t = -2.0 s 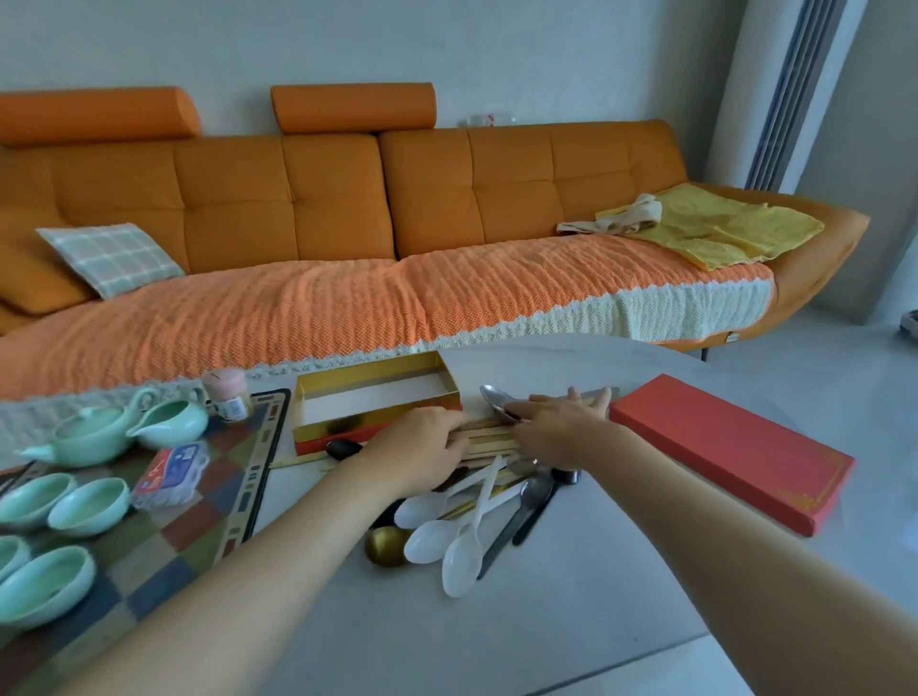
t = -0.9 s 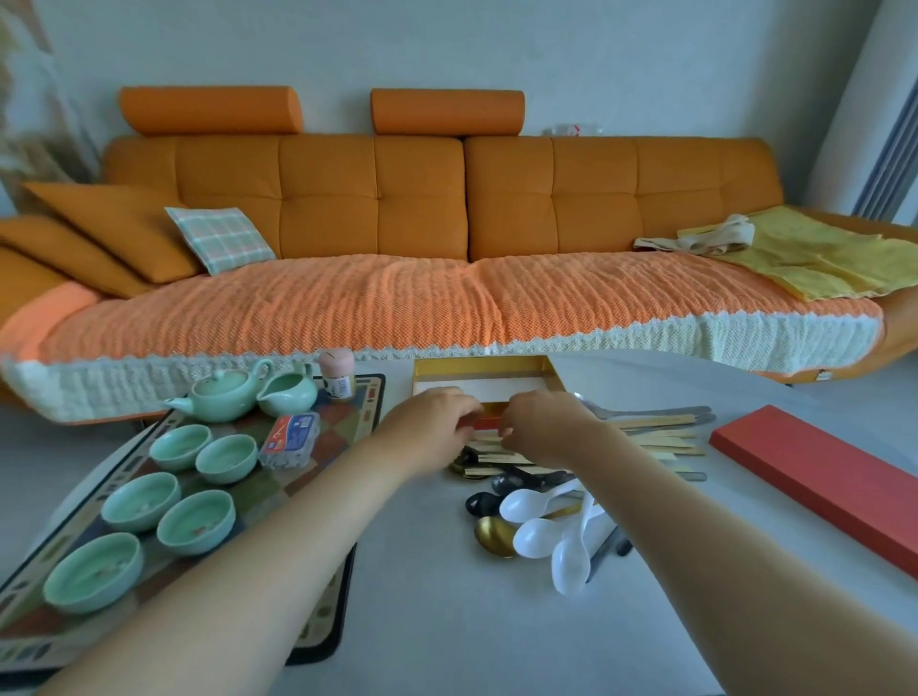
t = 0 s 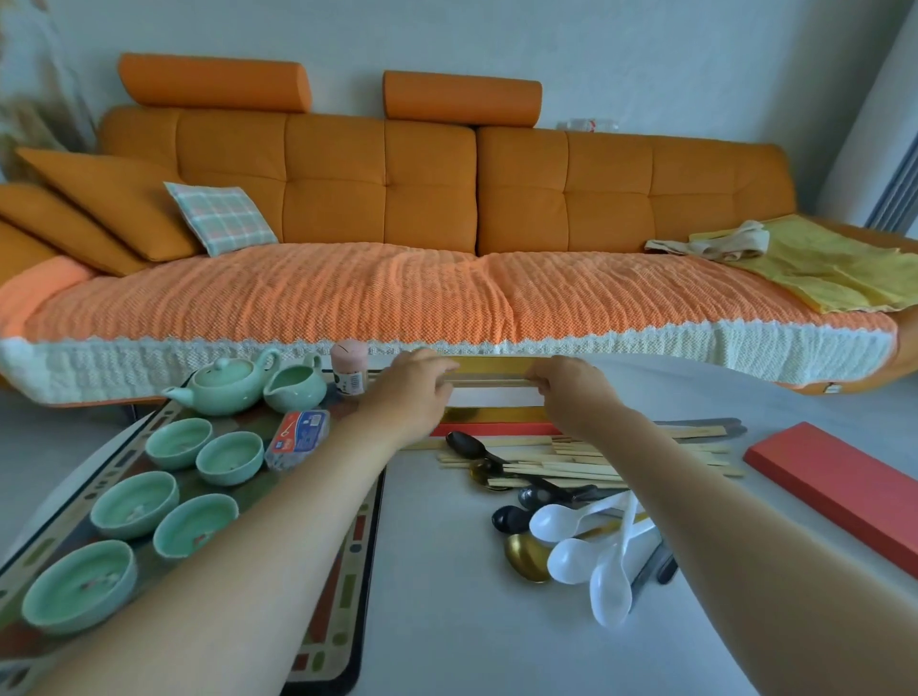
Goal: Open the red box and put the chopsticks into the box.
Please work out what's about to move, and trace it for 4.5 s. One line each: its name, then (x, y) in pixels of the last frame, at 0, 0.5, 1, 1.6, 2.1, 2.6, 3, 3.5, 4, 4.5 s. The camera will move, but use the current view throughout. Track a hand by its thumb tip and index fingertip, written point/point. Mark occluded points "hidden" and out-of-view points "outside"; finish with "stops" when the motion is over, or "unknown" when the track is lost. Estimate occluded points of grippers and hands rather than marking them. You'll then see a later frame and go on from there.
wooden chopstick: (491, 382) (498, 407) hidden hidden hidden hidden hidden hidden hidden hidden
wooden chopstick: hidden hidden (493, 453) (473, 413) (492, 375) (506, 400) (505, 404) hidden hidden hidden
wooden chopstick: hidden hidden hidden hidden hidden hidden hidden (596, 456) (593, 466) (509, 391)
left hand: (448, 378)/(458, 361) (482, 410)/(482, 391) (418, 417)/(424, 421) (425, 407)/(425, 410) (445, 379)/(454, 367) (482, 416)/(491, 391) (482, 430)/(488, 415) (552, 427)/(563, 423) (564, 452)/(563, 456) (444, 391)/(451, 387)
right hand: (560, 383)/(528, 381) (527, 392)/(516, 416) (510, 430)/(498, 431) (506, 403)/(503, 409) (561, 369)/(535, 366) (549, 388)/(527, 391) (558, 430)/(512, 410) (655, 438)/(627, 451) (641, 466)/(619, 472) (583, 384)/(562, 383)

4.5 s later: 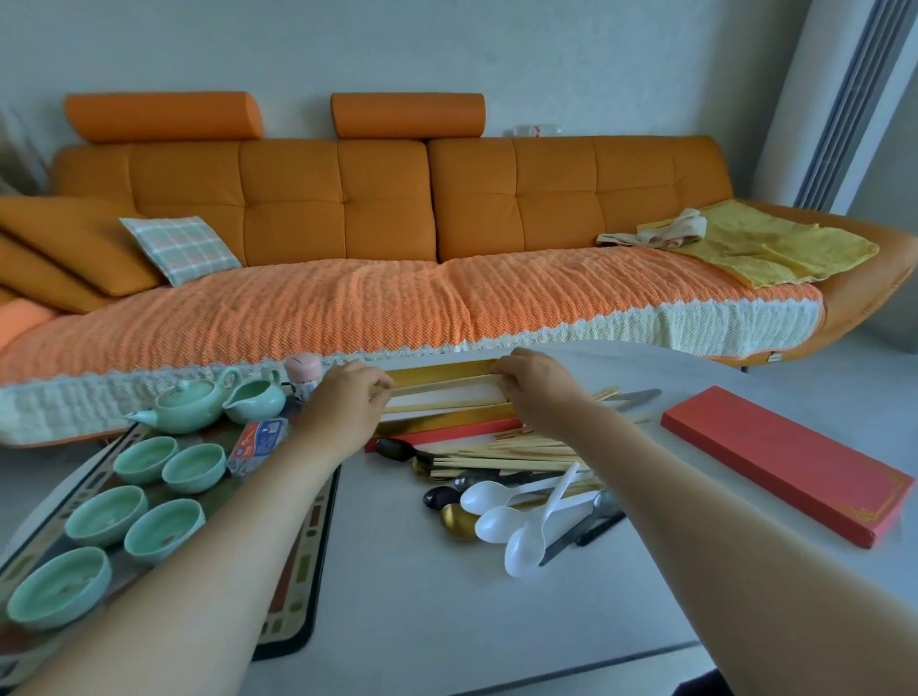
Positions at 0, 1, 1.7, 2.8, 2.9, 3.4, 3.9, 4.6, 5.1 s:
wooden chopstick: hidden (481, 449) (452, 418) (435, 405) (436, 405) hidden hidden hidden hidden
wooden chopstick: hidden hidden hidden hidden hidden hidden (484, 447) (462, 399) (428, 397)
left hand: (386, 389)/(393, 385) (452, 437)/(462, 444) (417, 397)/(425, 400) (420, 419)/(415, 399) (425, 422)/(421, 404) (437, 413)/(444, 413) (475, 443)/(483, 431) (472, 412)/(479, 398) (385, 397)/(386, 399)
right hand: (507, 370)/(492, 372) (491, 407)/(464, 416) (489, 420)/(478, 423) (465, 387)/(475, 414) (461, 390)/(476, 420) (515, 421)/(496, 429) (508, 436)/(487, 443) (465, 404)/(478, 377) (488, 393)/(472, 392)

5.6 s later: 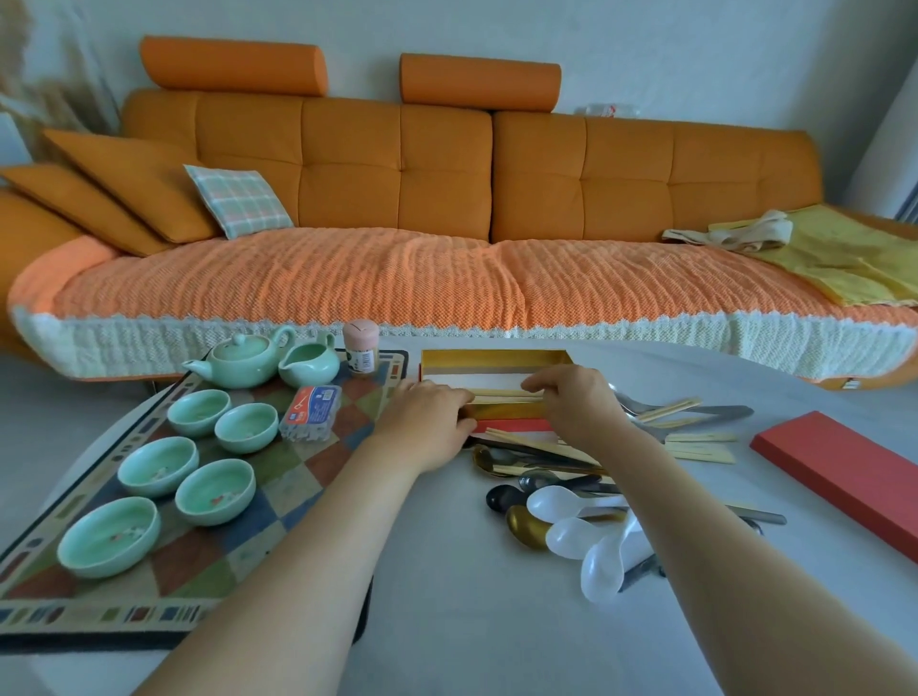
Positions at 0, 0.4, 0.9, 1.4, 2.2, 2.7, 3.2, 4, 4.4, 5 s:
wooden chopstick: (534, 446) (534, 446) (561, 450) (538, 399) (499, 395) (509, 399) hidden hidden hidden hidden
wooden chopstick: hidden hidden hidden hidden hidden hidden (549, 448) (504, 376) (499, 389) hidden
left hand: (476, 412)/(472, 393) (493, 404)/(496, 379) (535, 438)/(552, 432) (503, 391)/(509, 393) (488, 403)/(485, 387) (492, 401)/(500, 389) (520, 433)/(531, 428) (453, 378)/(462, 360) (476, 408)/(472, 385) (537, 405)/(548, 391)
right hand: (556, 382)/(525, 382) (557, 399)/(533, 395) (596, 447)/(570, 442) (589, 401)/(569, 397) (541, 392)/(517, 397) (562, 399)/(537, 393) (586, 445)/(570, 447) (575, 379)/(552, 374) (551, 376)/(527, 374) (625, 401)/(595, 402)

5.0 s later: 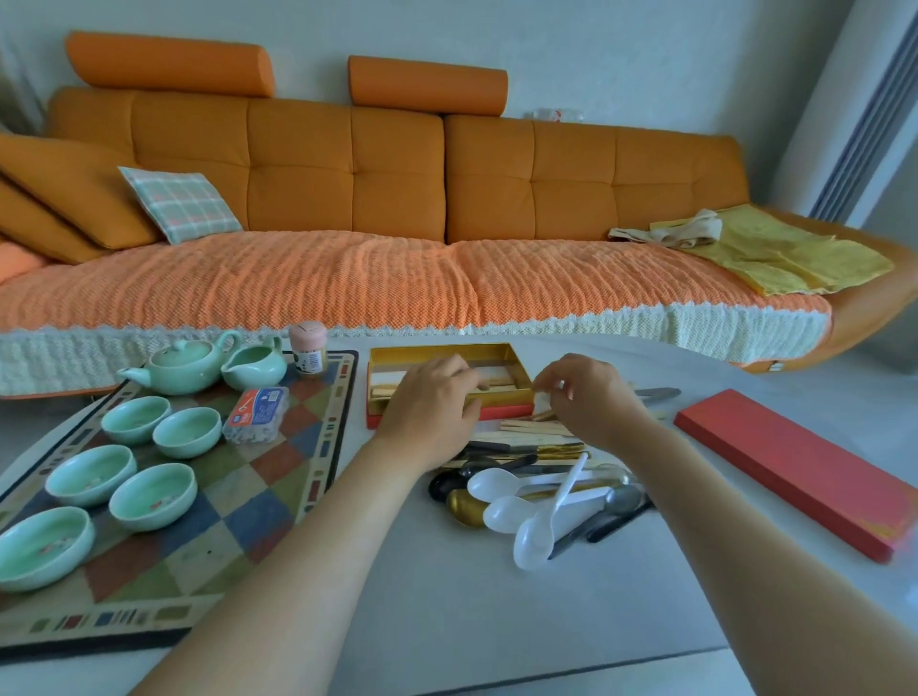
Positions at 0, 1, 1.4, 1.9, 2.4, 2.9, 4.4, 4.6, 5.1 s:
wooden chopstick: hidden (536, 437) (523, 413) (441, 371) (446, 383) hidden hidden hidden hidden
wooden chopstick: hidden hidden hidden hidden hidden hidden (535, 392) (544, 388) (442, 365)
left hand: (477, 394)/(487, 381) (524, 430)/(520, 421) (485, 395)/(487, 400) (396, 380)/(399, 356) (426, 408)/(427, 374) (455, 394)/(458, 384) (472, 393)/(476, 373) (471, 385)/(475, 361) (388, 352)/(405, 354)
right hand: (559, 387)/(532, 390) (576, 435)/(552, 430) (561, 417)/(548, 416) (505, 364)/(486, 364) (488, 377)/(471, 376) (517, 393)/(493, 395) (552, 388)/(538, 402) (567, 377)/(565, 399) (500, 365)/(478, 360)

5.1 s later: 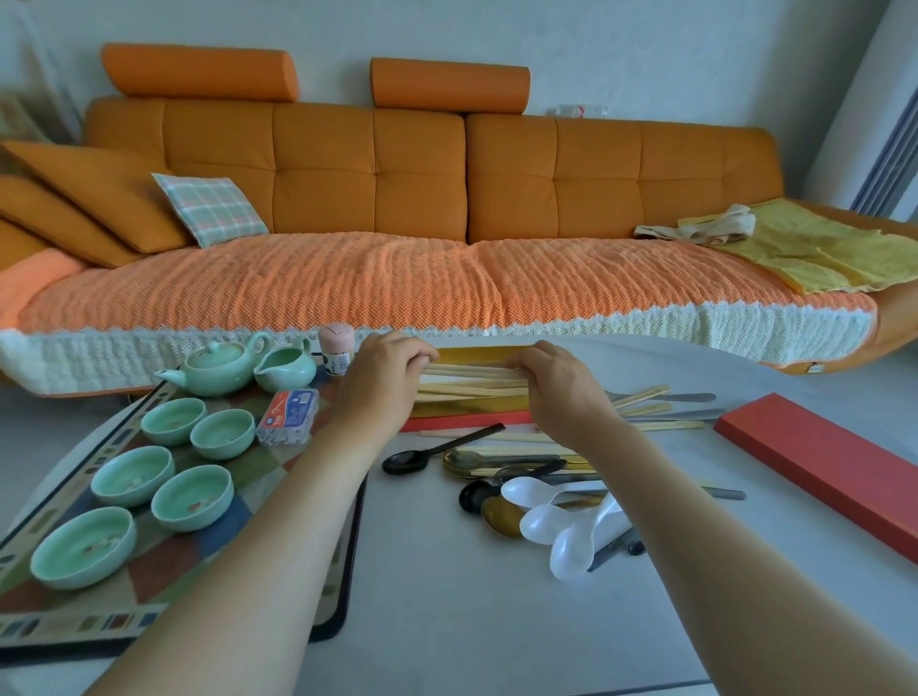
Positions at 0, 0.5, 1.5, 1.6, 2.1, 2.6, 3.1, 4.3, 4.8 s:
wooden chopstick: hidden hidden (515, 450) (518, 450) (517, 403) (475, 385) (471, 392) hidden hidden
wooden chopstick: hidden hidden hidden hidden hidden hidden hidden (503, 442) (491, 375)
left hand: (418, 355)/(434, 356) (455, 401)/(449, 378) (504, 441)/(508, 434) (507, 442)/(509, 435) (486, 399)/(488, 413) (448, 406)/(449, 378) (460, 410)/(458, 384) (460, 422)/(482, 411) (450, 378)/(461, 368)
right hand: (532, 368)/(508, 363) (506, 368)/(493, 370) (540, 444)/(527, 442) (544, 445)/(532, 445) (572, 397)/(546, 400) (530, 374)/(504, 371) (509, 401)/(492, 390) (538, 434)/(519, 430) (549, 375)/(530, 370)

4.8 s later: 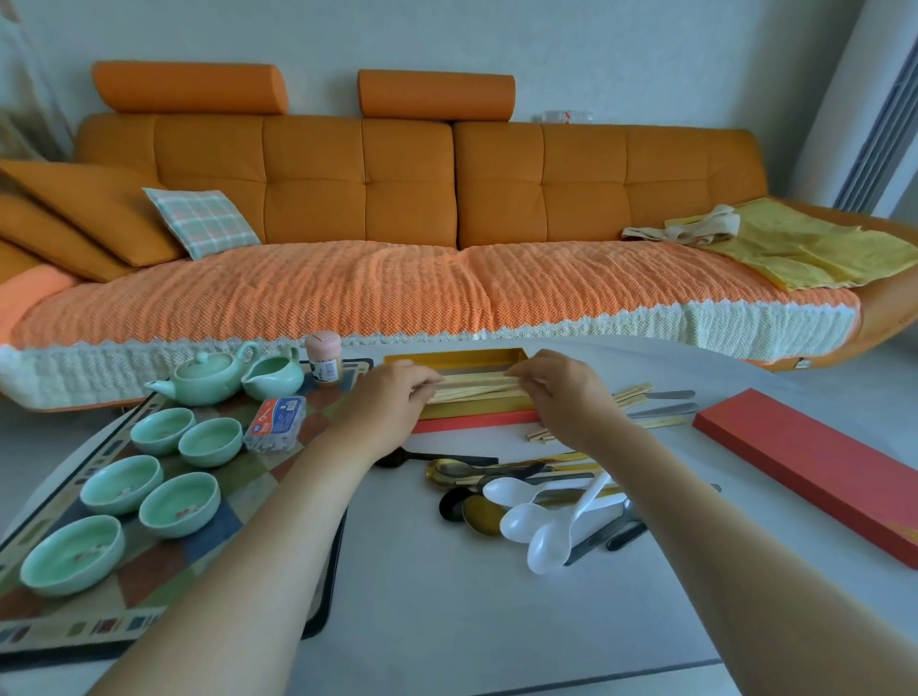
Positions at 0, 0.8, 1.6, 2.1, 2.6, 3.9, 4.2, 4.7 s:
wooden chopstick: (472, 377) (455, 394) hidden hidden hidden hidden hidden hidden
wooden chopstick: hidden hidden (582, 434) (556, 445) (524, 447) (455, 398) (463, 390) hidden
left hand: (431, 381)/(443, 371) (444, 405)/(435, 385) (557, 442)/(559, 433) (543, 435)/(543, 431) (502, 437)/(511, 435) (439, 410)/(441, 386) (449, 400)/(455, 379) (518, 430)/(528, 418)
right hand: (528, 376)/(510, 372) (497, 395)/(483, 398) (616, 426)/(581, 424) (563, 435)/(550, 437) (530, 441)/(531, 441) (497, 399)/(474, 393) (525, 387)/(498, 385) (561, 428)/(522, 433)

